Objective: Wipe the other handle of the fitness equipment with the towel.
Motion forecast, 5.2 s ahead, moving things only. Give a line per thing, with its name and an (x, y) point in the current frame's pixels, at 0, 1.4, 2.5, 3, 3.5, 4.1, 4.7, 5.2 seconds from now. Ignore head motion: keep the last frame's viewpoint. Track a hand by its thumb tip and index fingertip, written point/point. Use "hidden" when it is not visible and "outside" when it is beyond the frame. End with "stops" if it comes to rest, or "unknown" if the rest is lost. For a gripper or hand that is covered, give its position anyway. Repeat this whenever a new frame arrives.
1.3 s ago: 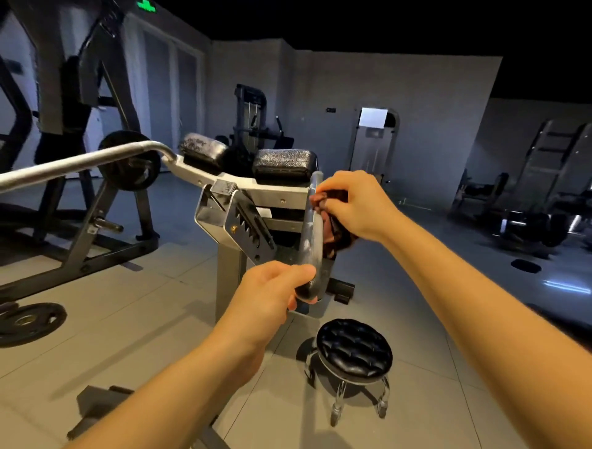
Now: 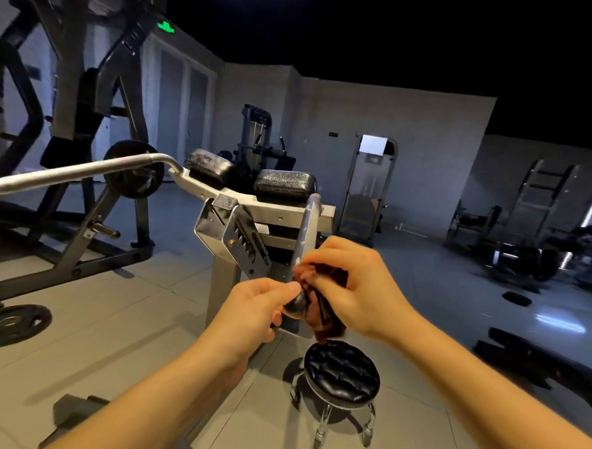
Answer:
reddish-brown towel: (321, 304) (322, 281) (328, 228) (328, 216) (329, 256) (324, 289) (321, 310) (319, 233)
left hand: (293, 282)/(299, 299) (295, 279)/(302, 298) (302, 285)/(309, 303) (303, 287)/(310, 301) (305, 286)/(309, 302) (303, 286)/(310, 296) (299, 289)/(306, 304) (292, 284)/(299, 301)
right hand: (308, 274)/(296, 269) (302, 248)/(291, 250) (314, 207)/(304, 212) (315, 196)/(309, 200) (298, 232)/(295, 232) (301, 259)/(295, 259) (302, 278)/(294, 276) (319, 206)/(311, 206)

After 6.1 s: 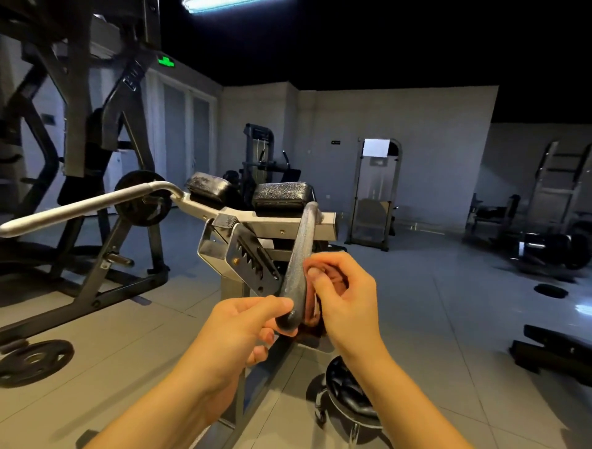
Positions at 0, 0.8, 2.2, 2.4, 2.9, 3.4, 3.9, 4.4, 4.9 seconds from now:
reddish-brown towel: (314, 294) (319, 250) (327, 234) (331, 294) (326, 266) (320, 254) (331, 265) (307, 232) (244, 273)
left hand: (290, 301)/(299, 315) (289, 301)/(300, 320) (299, 299)/(305, 318) (300, 304)/(306, 321) (299, 305)/(307, 322) (293, 299)/(302, 316) (289, 297)/(296, 311) (332, 218)/(328, 216) (246, 260)/(259, 246)
right hand: (313, 271)/(309, 262) (313, 222)/(304, 221) (303, 217)/(301, 219) (295, 272)/(289, 273) (312, 239)/(303, 240) (312, 230)/(306, 229) (322, 239)/(326, 237) (338, 180)/(313, 201) (282, 287)/(310, 311)

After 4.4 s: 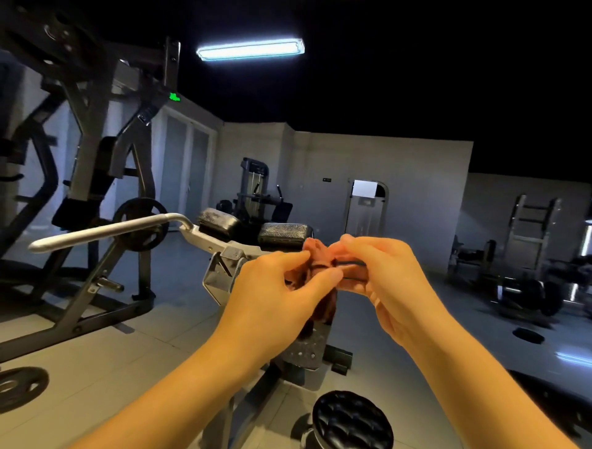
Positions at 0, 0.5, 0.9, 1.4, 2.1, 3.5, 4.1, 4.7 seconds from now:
reddish-brown towel: (320, 276) (261, 305) (281, 318) (278, 342) (277, 343) (293, 276) (291, 277) (280, 328)
left hand: (341, 268)/(336, 265) (264, 294)/(275, 282) (293, 294)/(304, 288) (287, 320)/(301, 310) (290, 319)/(303, 312) (304, 255)/(310, 253) (310, 250)/(314, 254) (302, 302)/(312, 302)
right hand: (343, 238)/(325, 252) (296, 317)/(314, 339) (290, 323)/(308, 339) (290, 337)/(309, 346) (291, 342)/(319, 350) (281, 337)/(310, 342) (280, 339)/(306, 342) (282, 339)/(305, 347)

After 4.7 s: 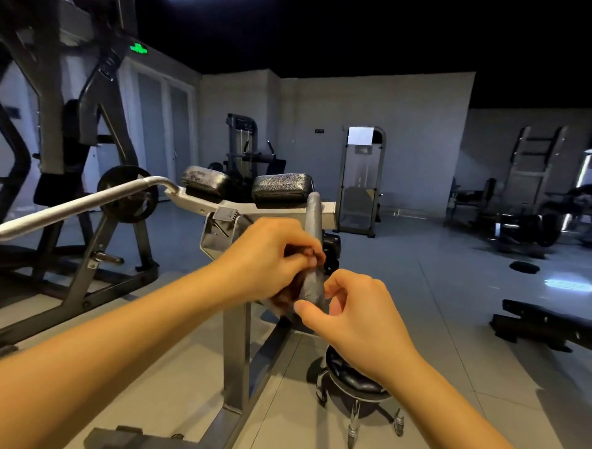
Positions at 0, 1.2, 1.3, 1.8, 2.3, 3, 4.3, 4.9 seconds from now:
reddish-brown towel: (291, 287) (298, 242) (300, 223) (297, 272) (303, 217) (305, 219) (301, 261) (304, 212)
left hand: (314, 256)/(325, 255) (318, 212)/(325, 215) (321, 198)/(324, 199) (326, 254)/(335, 256) (325, 197)/(329, 197) (325, 195)/(329, 197) (311, 252)/(317, 220) (315, 200)/(317, 195)
right hand: (296, 299)/(323, 304) (305, 290)/(308, 276) (308, 294)/(312, 281) (312, 304)/(326, 302) (303, 303)/(316, 294) (304, 305)/(318, 297) (302, 300)/(312, 299) (299, 296)/(311, 296)

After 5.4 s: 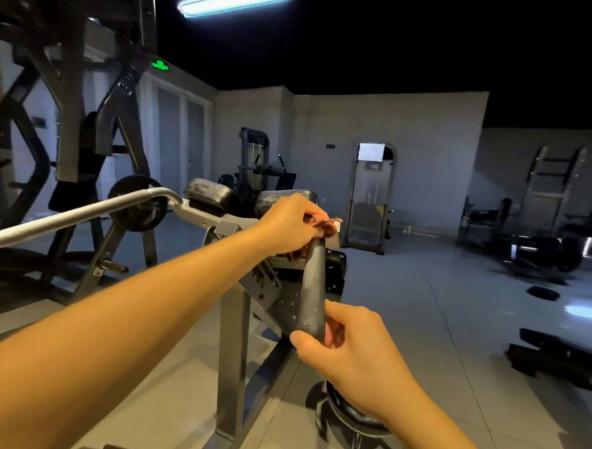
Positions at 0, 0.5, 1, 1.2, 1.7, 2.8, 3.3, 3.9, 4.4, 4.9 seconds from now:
reddish-brown towel: (310, 237) (305, 292) (321, 222) (310, 257) (310, 234) (292, 297) (304, 247) (307, 222) (295, 296) (290, 305)
left hand: (324, 228)/(330, 224) (324, 289)/(335, 279) (326, 216)/(328, 215) (327, 252)/(334, 246) (322, 221)/(325, 219) (305, 284)/(318, 270) (312, 239)/(313, 232) (325, 213)/(324, 219) (313, 281)/(325, 273) (310, 278)/(323, 273)
right hand: (291, 333)/(304, 331) (291, 336)/(307, 343) (292, 331)/(302, 330) (294, 337)/(306, 340) (295, 332)/(313, 342) (291, 329)/(305, 341) (299, 340)/(318, 354) (292, 323)/(306, 335) (296, 333)/(310, 343) (294, 335)/(304, 341)

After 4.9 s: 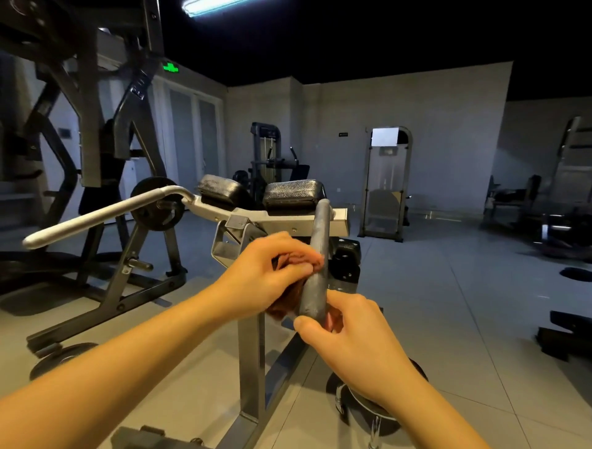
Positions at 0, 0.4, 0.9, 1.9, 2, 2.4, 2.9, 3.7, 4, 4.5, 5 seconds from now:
reddish-brown towel: (290, 289) (289, 349) (281, 253) (330, 234) (322, 241) (316, 212) (312, 213) (312, 235) (324, 194) (330, 248) (328, 275)
left hand: (308, 263)/(321, 257) (296, 323)/(304, 327) (291, 214)/(292, 215) (313, 285)/(302, 308) (311, 292)/(301, 313) (309, 296)/(297, 316) (310, 295)/(300, 317) (317, 302)/(303, 326) (317, 300)/(305, 323) (310, 299)/(303, 324) (306, 305)/(298, 328)
right hand: (294, 317)/(304, 322) (295, 303)/(307, 315) (291, 298)/(308, 279) (309, 221)/(317, 218) (308, 233)/(311, 234) (304, 214)/(305, 216) (305, 219)/(314, 230) (305, 235)/(301, 241) (320, 193)/(313, 195) (321, 243)/(318, 241) (320, 271)/(312, 266)

